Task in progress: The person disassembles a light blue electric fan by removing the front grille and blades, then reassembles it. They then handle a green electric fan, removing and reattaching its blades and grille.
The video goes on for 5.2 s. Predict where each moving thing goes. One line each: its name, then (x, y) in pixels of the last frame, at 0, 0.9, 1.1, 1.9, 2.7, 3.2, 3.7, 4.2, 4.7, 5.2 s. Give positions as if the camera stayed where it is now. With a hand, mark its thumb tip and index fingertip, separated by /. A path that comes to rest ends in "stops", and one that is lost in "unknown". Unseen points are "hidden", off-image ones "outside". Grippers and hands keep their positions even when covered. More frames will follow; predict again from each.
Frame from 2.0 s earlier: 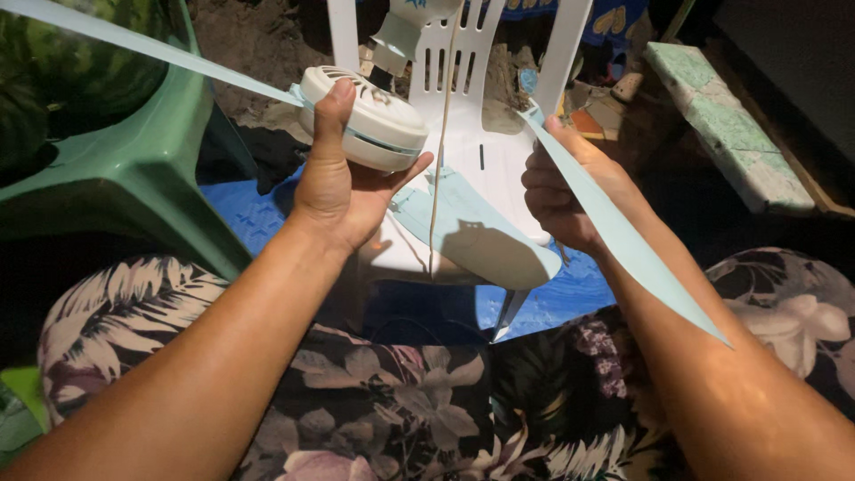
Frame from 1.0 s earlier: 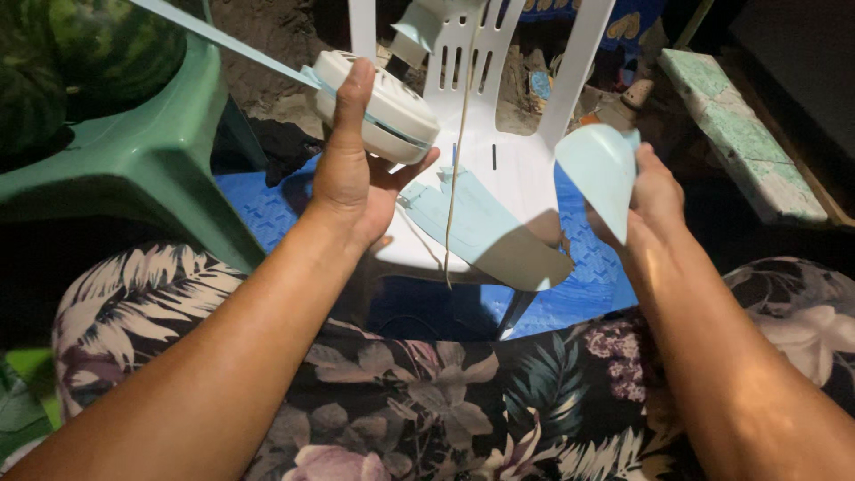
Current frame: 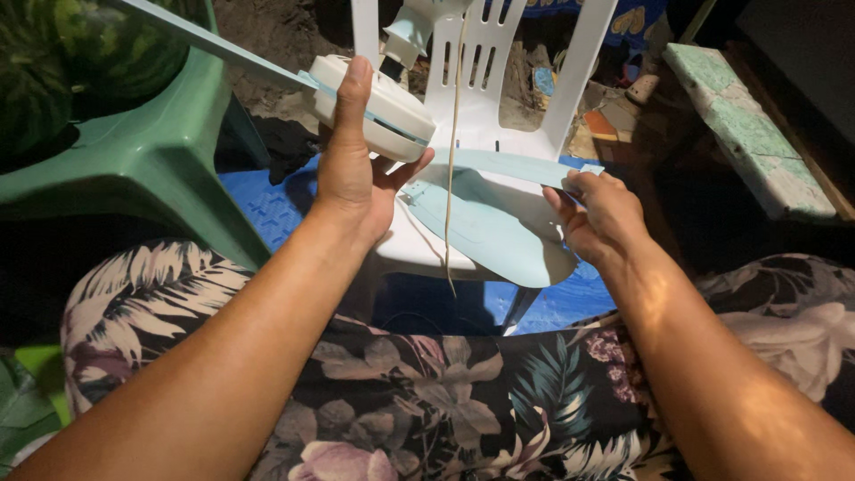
white and blue fan motor body: (373, 107) (385, 113) (385, 112) (386, 114) (429, 155) (468, 124) (479, 126) (445, 134) (437, 138) (438, 141)
light blue fan blade: (514, 167) (503, 179) (496, 181) (495, 181) (546, 188) hidden hidden hidden hidden hidden
light blue fan blade: (207, 40) (224, 36) (238, 40) (193, 36) (235, 49) (382, 33) (427, 31) (422, 47) (530, 51) (530, 49)
left hand: (357, 70)/(377, 83) (374, 77)/(379, 86) (379, 76)/(379, 85) (370, 82)/(381, 91) (430, 123)/(426, 115) (395, 123)/(428, 126) (368, 105)/(494, 156) (363, 107)/(449, 126) (375, 109)/(457, 128) (377, 102)/(447, 124)
right hand: (569, 177)/(571, 172) (557, 188)/(573, 182) (547, 203)/(569, 192) (546, 204)/(557, 206) (439, 220)/(453, 115) (470, 183)/(505, 101) (486, 179)/(509, 106) (475, 179)/(508, 96) (485, 129)/(480, 118) (484, 130)/(474, 126)

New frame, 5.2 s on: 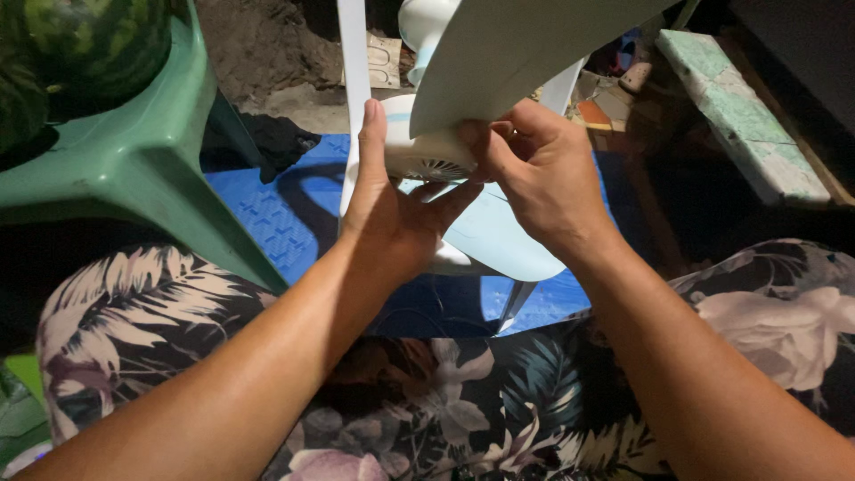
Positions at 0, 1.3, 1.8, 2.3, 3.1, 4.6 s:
light blue fan blade: (514, 47) (559, 49) (593, 40) (657, 110) (650, 213) (652, 221)
left hand: (361, 104)/(433, 124) (358, 107)/(425, 124) (356, 103)/(439, 129) (345, 100)/(417, 115) (355, 99)/(408, 121) (356, 91)/(416, 114)
right hand: (470, 130)/(461, 126) (490, 140)/(461, 116) (498, 114)/(472, 160) (471, 111)/(487, 139) (467, 136)/(468, 165) (461, 137)/(468, 168)

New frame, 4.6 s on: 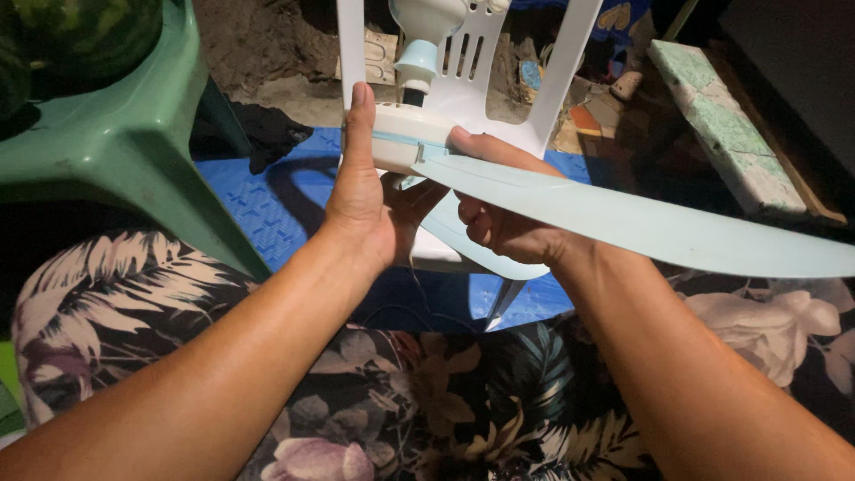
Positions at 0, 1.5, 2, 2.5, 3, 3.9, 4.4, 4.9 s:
white and blue fan motor body: (407, 140) (403, 133) (389, 139) (390, 135) (388, 134) (390, 126) (388, 125) (386, 117)
light blue fan blade: (641, 224) (617, 259) (577, 294) (563, 319) (562, 315) (558, 319) (568, 318) (551, 319)
left hand: (353, 82)/(413, 109) (346, 85)/(410, 105) (346, 86)/(396, 100) (346, 92)/(403, 102) (344, 86)/(402, 97) (351, 80)/(402, 94) (351, 79)/(397, 87) (348, 70)/(400, 82)
right hand: (456, 133)/(462, 165) (447, 120)/(432, 177) (473, 189)/(458, 190) (416, 189)/(427, 168) (479, 222)/(466, 181) (434, 154)/(429, 221) (452, 181)/(446, 223) (444, 146)/(443, 226)

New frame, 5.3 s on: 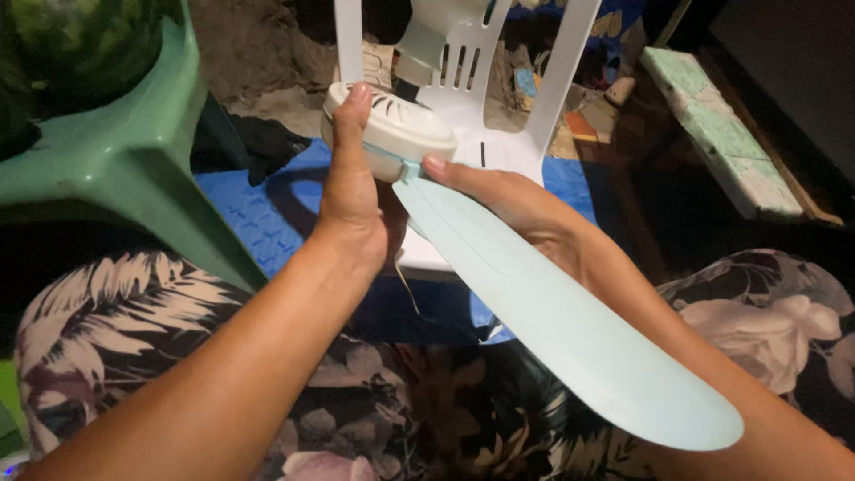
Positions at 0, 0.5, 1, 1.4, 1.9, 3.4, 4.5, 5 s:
light blue fan blade: (564, 325) (553, 325) (535, 329) (535, 335) (537, 337) (543, 333) (539, 335) (540, 325)
left hand: (353, 93)/(393, 96) (353, 87)/(385, 93) (353, 79)/(394, 85) (368, 85)/(408, 95) (359, 80)/(395, 88) (364, 89)/(394, 94) (366, 90)/(402, 97) (393, 97)/(412, 103)
right hand: (435, 164)/(432, 209) (436, 165)/(430, 203) (427, 162)/(425, 199) (432, 159)/(420, 195) (432, 158)/(423, 193) (431, 163)/(430, 199) (433, 164)/(434, 202) (436, 167)/(434, 207)

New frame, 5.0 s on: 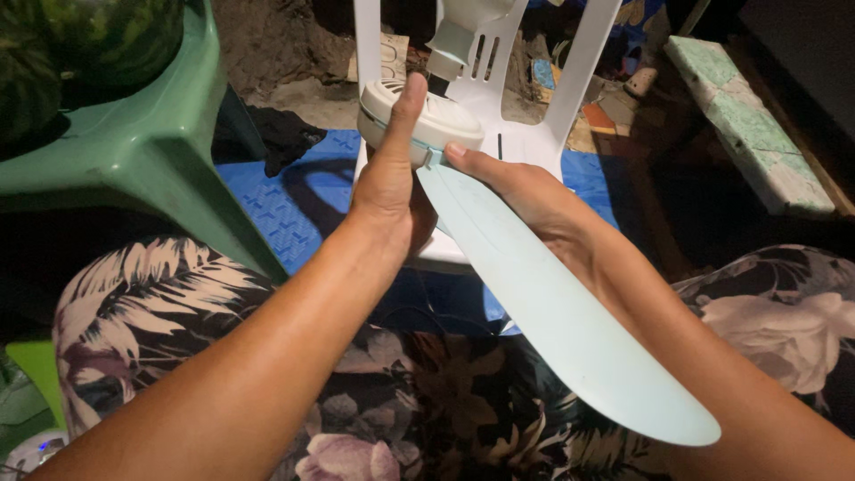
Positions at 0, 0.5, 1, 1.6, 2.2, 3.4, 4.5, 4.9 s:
white and blue fan motor body: (421, 126) (424, 129) (426, 131) (434, 131) (428, 128) (373, 72) (435, 131) (445, 133)
light blue fan blade: (561, 318) (553, 323) (548, 325) (522, 334) (536, 326) (566, 337) (518, 201) (506, 198)
left hand: (413, 85)/(430, 93) (422, 101)/(438, 111) (429, 103)/(441, 112) (444, 117)/(443, 126) (448, 123)/(451, 119) (395, 68)/(389, 68) (377, 102)/(421, 106) (416, 106)/(449, 103)
right hand: (455, 158)/(452, 198) (453, 157)/(442, 188) (450, 162)/(438, 193) (457, 167)/(443, 199) (451, 172)/(435, 198) (496, 165)/(477, 187) (549, 157)/(576, 129) (535, 164)/(554, 132)

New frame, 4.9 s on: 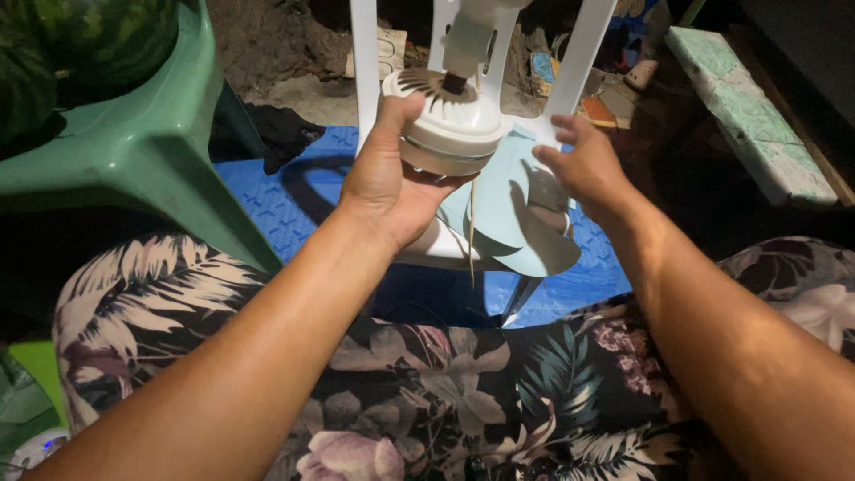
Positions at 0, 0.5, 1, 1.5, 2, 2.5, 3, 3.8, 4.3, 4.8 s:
white and blue fan motor body: (442, 123) (498, 99) (514, 101) (432, 53) (437, 122) (440, 141) (452, 146) (448, 151) (436, 158) (436, 158)
left hand: (413, 95)/(446, 92) (413, 71)/(429, 79) (479, 114)/(477, 93) (428, 61)/(414, 22) (425, 150)/(438, 97) (430, 177)/(444, 126) (437, 180)/(450, 141) (443, 182)/(444, 154) (354, 276)/(357, 263) (172, 438)/(179, 411)
right hand: (535, 153)/(554, 119) (514, 152)/(506, 88) (638, 58)/(491, 109) (576, 153)/(569, 158) (556, 192)/(553, 185) (548, 195)/(546, 184) (546, 201)/(544, 191) (545, 205)/(541, 194) (526, 187)/(520, 175) (350, 256)/(351, 254)

